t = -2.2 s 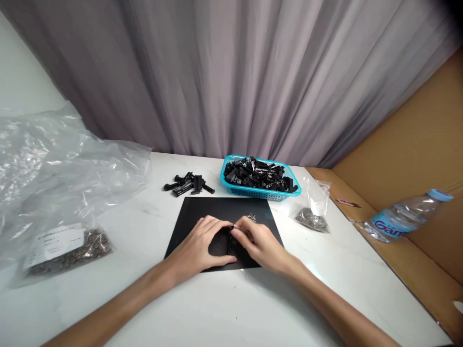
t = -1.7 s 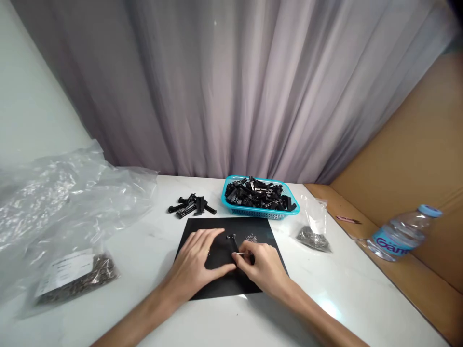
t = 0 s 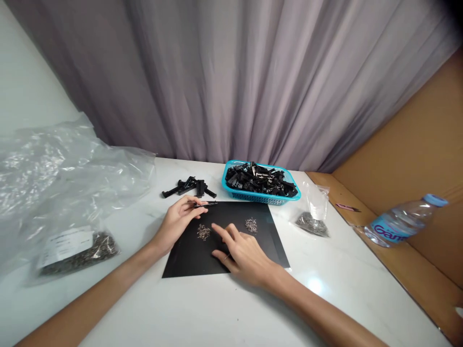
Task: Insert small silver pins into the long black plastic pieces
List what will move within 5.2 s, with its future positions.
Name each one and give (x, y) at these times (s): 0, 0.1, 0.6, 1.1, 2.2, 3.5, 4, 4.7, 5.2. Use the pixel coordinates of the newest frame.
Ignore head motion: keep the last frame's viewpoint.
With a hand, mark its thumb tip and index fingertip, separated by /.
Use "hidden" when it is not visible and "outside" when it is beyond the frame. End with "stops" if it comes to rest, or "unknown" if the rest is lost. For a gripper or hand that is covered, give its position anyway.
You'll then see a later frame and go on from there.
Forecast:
long black plastic piece: (207, 204) (209, 204) (195, 202) (198, 205) (203, 212) (222, 229) (228, 232) (225, 236) (226, 237)
left hand: (207, 206)/(201, 204) (206, 206)/(201, 205) (196, 202)/(191, 198) (199, 204)/(194, 201) (204, 205)/(200, 210) (217, 225)/(226, 223) (228, 233)/(230, 232) (233, 252)/(231, 223) (233, 253)/(228, 217)
right hand: (215, 252)/(212, 227) (215, 248)/(211, 221) (202, 245)/(207, 219) (206, 242)/(208, 223) (225, 249)/(219, 236) (234, 227)/(233, 232) (231, 226)/(231, 230) (229, 234)/(230, 237) (231, 229)/(231, 231)

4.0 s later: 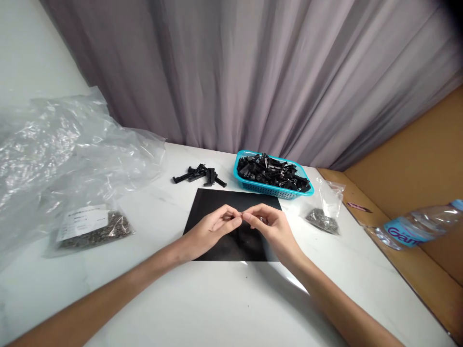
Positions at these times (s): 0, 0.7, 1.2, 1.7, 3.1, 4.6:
left hand: (241, 220)/(242, 220) (243, 239)/(242, 211) (245, 241)/(240, 205) (240, 237)/(242, 200) (239, 238)/(243, 209) (239, 239)/(240, 200)
right hand: (245, 214)/(243, 218) (241, 222)/(241, 225) (244, 217)/(244, 219) (242, 226)/(241, 229) (245, 235)/(244, 241) (261, 211)/(250, 221)

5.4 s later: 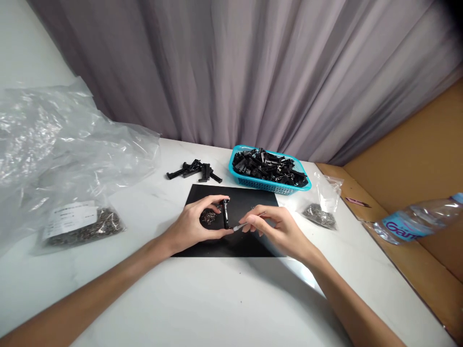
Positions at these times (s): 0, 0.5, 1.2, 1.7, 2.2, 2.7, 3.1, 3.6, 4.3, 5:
long black plastic piece: (225, 214) (225, 216) (224, 215) (225, 218) (226, 219) (225, 216) (225, 215) (222, 216) (215, 197) (218, 198)
small silver hand tool: (239, 227) (235, 227) (235, 228) (242, 233) (250, 238) (247, 231) (236, 229) (231, 231) (279, 199) (282, 203)
left hand: (230, 231)/(229, 199) (226, 231)/(228, 201) (226, 228)/(226, 196) (228, 234)/(228, 194) (227, 237)/(227, 196) (229, 230)/(231, 196) (228, 229)/(229, 196) (225, 228)/(226, 198) (223, 211)/(216, 184) (225, 211)/(219, 184)
right hand: (247, 218)/(241, 228) (242, 222)/(235, 229) (251, 219)/(238, 226) (239, 240)/(231, 234) (237, 244)/(230, 243) (256, 221)/(244, 230) (247, 227)/(240, 231) (244, 227)/(232, 232) (275, 206)/(260, 202) (272, 202)/(271, 206)

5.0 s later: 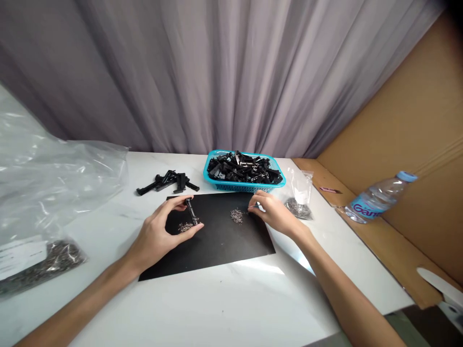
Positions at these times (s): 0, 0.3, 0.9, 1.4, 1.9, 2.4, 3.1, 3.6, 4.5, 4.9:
long black plastic piece: (192, 212) (198, 219) (211, 237) (212, 236) (212, 239) (212, 241) (213, 245) stops
left hand: (201, 225)/(192, 198) (205, 233)/(199, 203) (214, 251)/(213, 221) (216, 251)/(214, 221) (216, 256)/(216, 225) (217, 259)/(216, 227) (218, 263)/(215, 232) stops
right hand: (250, 207)/(250, 211) (250, 203)/(246, 205) (229, 227)/(230, 227) (221, 230)/(220, 231) (221, 239)/(217, 245) (220, 241)/(219, 229) (222, 230)/(216, 230) (221, 230)/(216, 225) (227, 236)/(211, 236) (226, 232)/(217, 228)

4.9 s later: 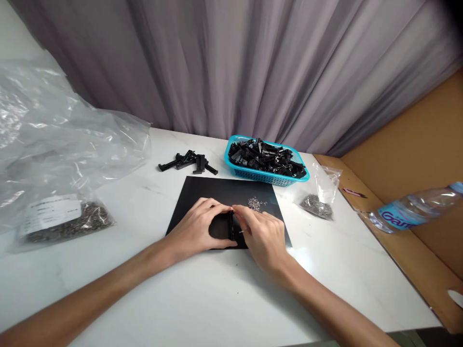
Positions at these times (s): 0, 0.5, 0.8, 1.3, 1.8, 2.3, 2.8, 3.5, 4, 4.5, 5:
long black plastic piece: (231, 226) (231, 225) (231, 225) (232, 225) (234, 226) (232, 227) (233, 227) (233, 226) (226, 213) hidden hidden
small silver hand tool: hidden hidden hidden hidden hidden (242, 207) (239, 212) (243, 208) (232, 214) hidden hidden
left hand: (235, 243)/(232, 213) (234, 243)/(234, 212) (234, 243)/(235, 212) (235, 242)/(236, 211) (236, 245)/(238, 212) (236, 246)/(236, 212) (236, 246)/(236, 211) (236, 245)/(236, 211) (229, 226)/(230, 202) (191, 181)/(194, 173) (191, 181)/(199, 169)
right hand: (243, 215)/(233, 210) (243, 212)/(237, 204) (239, 209)/(240, 210) (235, 207)/(236, 210) (238, 202)/(237, 209) (249, 203)/(243, 211) (244, 206)/(239, 213) (250, 195)/(245, 208) (223, 222)/(226, 215) (290, 163)/(286, 161) (273, 176)/(270, 175)

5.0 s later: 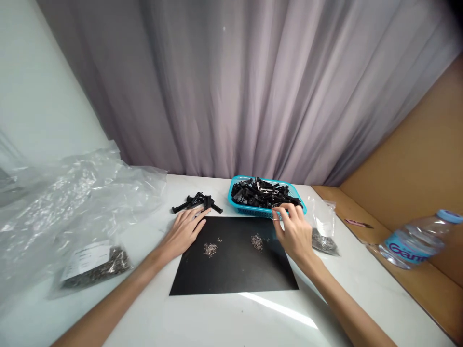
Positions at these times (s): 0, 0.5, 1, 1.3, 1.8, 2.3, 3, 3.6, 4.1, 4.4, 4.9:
long black plastic piece: (216, 207) (216, 207) (216, 207) (219, 207) (234, 220) (233, 241) (237, 241) (240, 249) (243, 248) stops
small silver hand tool: hidden hidden hidden (286, 248) (285, 238) (282, 238) (282, 226) (282, 227) (283, 227) (289, 231) (286, 230)
left hand: (205, 220)/(211, 208) (205, 221)/(209, 216) (207, 218)/(204, 213) (216, 210)/(223, 206) (233, 223)/(229, 219) (237, 242)/(239, 232) (238, 242)/(239, 233) (244, 245)/(242, 235) (237, 232)/(238, 236) (240, 237)/(247, 244) (240, 239)/(244, 241)
right hand: (276, 213)/(273, 211) (275, 218)/(274, 223) (276, 241)/(269, 235) (276, 250)/(266, 239) (271, 238)/(271, 243) (270, 243)/(269, 240) (280, 236)/(265, 228) (278, 237)/(266, 229) (279, 226)/(278, 228) (277, 226)/(278, 231) (278, 241)/(269, 233)

